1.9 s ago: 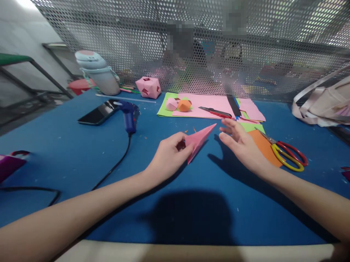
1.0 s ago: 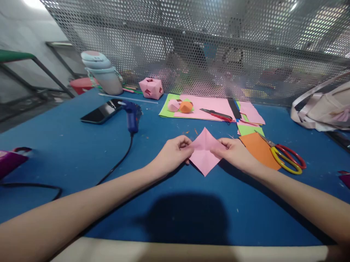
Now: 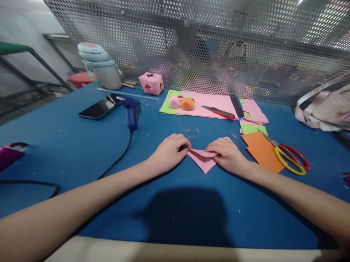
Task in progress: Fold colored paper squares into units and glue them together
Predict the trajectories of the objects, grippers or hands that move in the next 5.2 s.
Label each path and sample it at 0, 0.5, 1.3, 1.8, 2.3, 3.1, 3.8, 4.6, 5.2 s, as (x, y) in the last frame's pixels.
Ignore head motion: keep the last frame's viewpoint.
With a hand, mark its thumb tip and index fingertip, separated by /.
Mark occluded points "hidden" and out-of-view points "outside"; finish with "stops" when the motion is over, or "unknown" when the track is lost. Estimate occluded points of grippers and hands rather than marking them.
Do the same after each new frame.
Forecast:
pink paper square: (203, 159) (201, 159) (203, 161) (206, 161) (206, 160) (198, 151) (196, 149) (198, 152) (201, 158)
left hand: (186, 149)/(191, 151) (183, 148)/(187, 151) (192, 155)/(196, 158) (194, 157)/(200, 156) unknown
right hand: (212, 152)/(206, 154) (212, 155)/(204, 156) (209, 158)/(203, 157) (223, 157)/(216, 157) (226, 155)/(216, 153) (211, 142)/(208, 145) (207, 149)/(204, 145) (207, 149)/(206, 145) (205, 152)/(202, 146)

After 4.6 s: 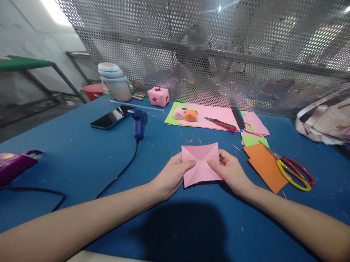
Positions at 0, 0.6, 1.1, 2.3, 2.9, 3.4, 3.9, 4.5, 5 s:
pink paper square: (201, 164) (203, 170) (204, 171) (207, 180) (206, 182) stops
left hand: (200, 163)/(205, 152) (199, 170)/(203, 159) (201, 168)/(206, 158) (205, 171)/(207, 174) unknown
right hand: (210, 162)/(208, 157) (207, 165)/(204, 158) (213, 160)/(213, 160) (209, 163)/(210, 166) (220, 149)/(218, 147) (225, 141)/(226, 144) (233, 138)/(228, 143) (212, 167)/(212, 173) (210, 168)/(211, 172)

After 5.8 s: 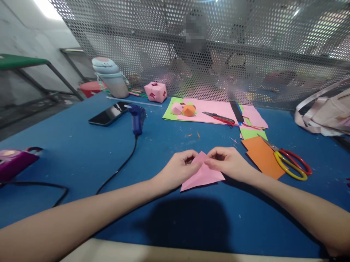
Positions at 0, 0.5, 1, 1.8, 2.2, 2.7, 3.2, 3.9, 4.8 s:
right hand: (208, 162)/(207, 163) (209, 165)/(207, 165) (209, 164)/(205, 164) (210, 167)/(202, 164) (212, 167)/(202, 168) (210, 169)/(199, 167) (207, 164)/(203, 163) (206, 162)/(207, 162) (209, 161)/(206, 163)

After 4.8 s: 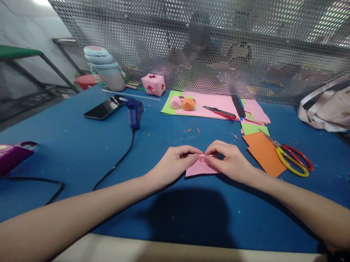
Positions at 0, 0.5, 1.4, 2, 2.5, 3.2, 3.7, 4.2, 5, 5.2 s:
pink paper square: (201, 167) (200, 169) (200, 166) (201, 169) (201, 173) (201, 179) (201, 171) (197, 176) (202, 165) (206, 166)
left hand: (200, 156)/(203, 157) (201, 159)/(204, 159) (199, 159)/(196, 161) (201, 161)/(202, 161) (200, 162)/(202, 166) (202, 166)/(202, 170) (198, 163)/(209, 162) (197, 162)/(196, 168) (198, 155)/(197, 158) (199, 160)/(196, 161)
right hand: (209, 157)/(206, 159) (210, 158)/(207, 162) (209, 155)/(205, 157) (207, 159)/(203, 163) (207, 162)/(203, 166) (206, 166)/(202, 168) (208, 162)/(203, 163) (204, 167)/(199, 163) (211, 150)/(207, 150) (209, 155)/(206, 145)

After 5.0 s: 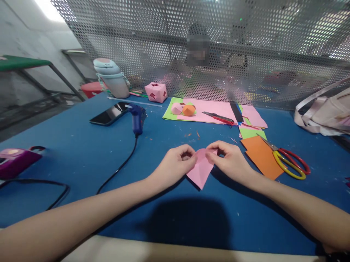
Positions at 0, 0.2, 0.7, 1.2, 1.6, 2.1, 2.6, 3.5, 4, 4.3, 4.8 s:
left hand: (198, 157)/(197, 161) (198, 162)/(195, 164) (196, 159)/(191, 161) (198, 158)/(192, 160) (197, 159)/(191, 162) (199, 156)/(201, 158) (201, 157)/(203, 158) (198, 153)/(201, 156) (201, 156)/(205, 158) stops
right hand: (210, 153)/(206, 153) (208, 158)/(205, 148) (209, 155)/(209, 154) (207, 160)/(202, 159) (208, 160)/(203, 157) (208, 166)/(199, 160) (207, 168)/(199, 161) (208, 166)/(199, 161) (206, 157)/(206, 161) (205, 159)/(204, 161) (206, 158)/(206, 163)

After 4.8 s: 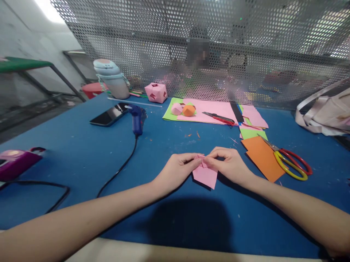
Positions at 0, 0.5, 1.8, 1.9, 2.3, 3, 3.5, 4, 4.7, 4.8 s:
pink paper square: (205, 172) (204, 171) (208, 168) (208, 167) (207, 160) (202, 160) (200, 162) (200, 169) stops
left hand: (203, 159)/(207, 160) (201, 158)/(206, 161) (201, 159)/(201, 164) (201, 159)/(202, 164) (198, 153)/(198, 157) (202, 158)/(202, 156) (204, 160)/(202, 163) (202, 161)/(203, 167) (197, 152)/(207, 161) (197, 151)/(207, 161)
right hand: (207, 159)/(206, 164) (205, 161)/(204, 166) (208, 157)/(203, 162) (209, 157)/(204, 162) (212, 149)/(206, 148) (212, 154)/(206, 148) (208, 159)/(205, 154) (211, 162)/(205, 164) stops

